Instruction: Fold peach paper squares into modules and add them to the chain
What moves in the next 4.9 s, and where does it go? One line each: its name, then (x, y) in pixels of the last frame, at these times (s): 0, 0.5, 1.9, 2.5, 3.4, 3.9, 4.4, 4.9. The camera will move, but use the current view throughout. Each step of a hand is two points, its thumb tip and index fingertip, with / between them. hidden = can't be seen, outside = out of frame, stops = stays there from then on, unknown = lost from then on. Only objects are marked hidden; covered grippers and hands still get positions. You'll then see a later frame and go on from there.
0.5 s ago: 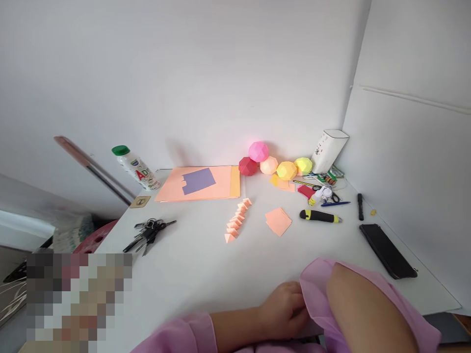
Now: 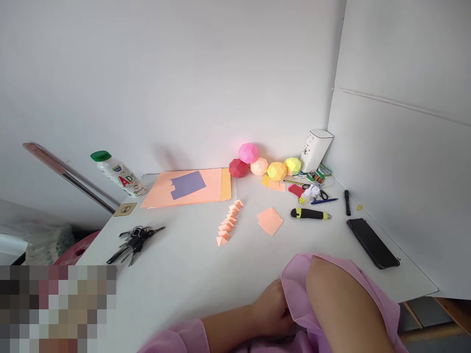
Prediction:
stack of peach paper squares: (269, 221) (269, 221) (245, 238) (251, 250) (248, 259) (252, 250) (254, 246) (255, 242)
left hand: (307, 322)/(306, 323) (280, 288)/(283, 301) (249, 236)/(262, 231) (255, 244)/(265, 241) (257, 258)/(264, 246) (249, 238)/(263, 238) unknown

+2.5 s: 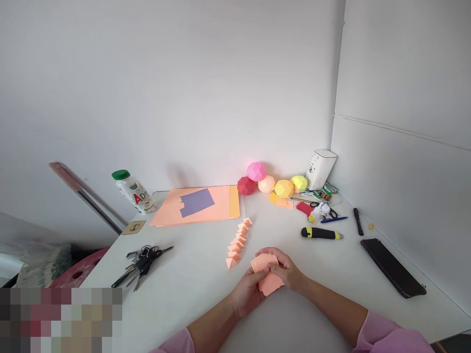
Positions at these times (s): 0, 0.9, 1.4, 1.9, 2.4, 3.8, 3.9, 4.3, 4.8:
stack of peach paper squares: (267, 274) (264, 283) (268, 274) (269, 269) (269, 265) (271, 230) stops
left hand: (270, 267)/(280, 263) (272, 283)/(279, 269) (263, 260)/(276, 260) unknown
right hand: (268, 266)/(260, 254) (260, 302)/(252, 265) (265, 268)/(261, 251) (268, 258)/(263, 251) (269, 254)/(266, 249) (274, 222)/(268, 221) (280, 220)/(275, 220) (313, 221)/(319, 224) (310, 210)/(318, 214)

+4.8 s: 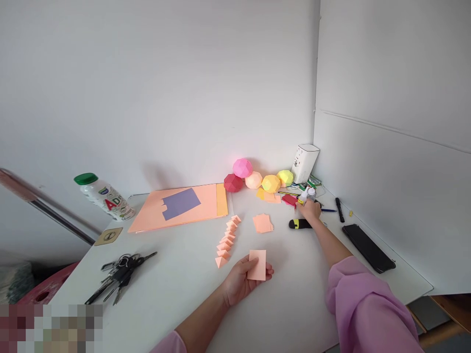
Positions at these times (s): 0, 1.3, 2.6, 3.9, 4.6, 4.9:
black and yellow utility knife: (301, 224) (311, 213) (316, 216) stops
crumpled white plastic wrapper: (310, 193) (312, 190) (319, 182) stops
left hand: (257, 257)/(263, 260) (257, 257)/(263, 259) (257, 261)/(264, 252) (254, 268)/(259, 267) (255, 266)/(259, 272) (254, 267)/(255, 279)
right hand: (297, 202)/(304, 205) (312, 193)/(319, 190) (322, 188)/(321, 186) (256, 268)/(262, 271) (255, 271)/(257, 276) (256, 271)/(257, 268)

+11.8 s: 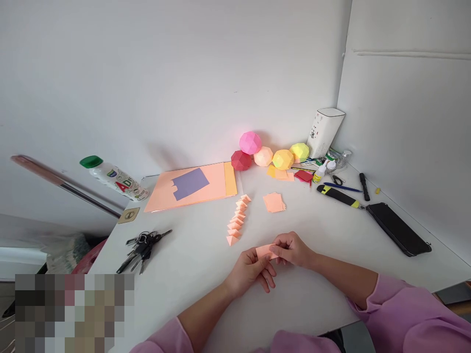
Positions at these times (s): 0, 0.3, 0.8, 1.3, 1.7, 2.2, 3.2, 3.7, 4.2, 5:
left hand: (272, 254)/(276, 264) (271, 253)/(270, 266) (271, 256)/(269, 267) (266, 249)/(264, 261) (270, 255)/(267, 262) (269, 255)/(264, 262) (254, 242)/(262, 249) (259, 248)/(263, 245) (258, 242)/(264, 251) (259, 243)/(266, 250)
right hand: (270, 250)/(276, 255) (271, 255)/(278, 258) (274, 260)/(282, 259) (273, 250)/(274, 250) (271, 256)/(277, 258) (275, 254)/(272, 253) (270, 247)/(273, 254) (271, 246)/(270, 251) (275, 252)/(270, 237) (270, 262)/(261, 241)

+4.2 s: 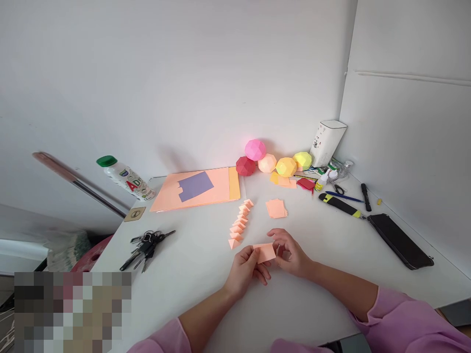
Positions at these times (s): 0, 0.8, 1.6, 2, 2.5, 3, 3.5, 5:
left hand: (260, 246)/(265, 256) (260, 247)/(267, 255) (263, 248)/(270, 256) (267, 253)/(270, 257) (266, 252)/(269, 258) (268, 252)/(268, 259) (269, 253)/(269, 260) (265, 249)/(263, 259)
right hand: (276, 257)/(271, 242) (271, 268)/(263, 245) (271, 257)/(269, 259) (270, 254)/(270, 256) (272, 252)/(270, 253) (271, 253)/(270, 255) (272, 253)/(270, 255) (271, 249)/(277, 257)

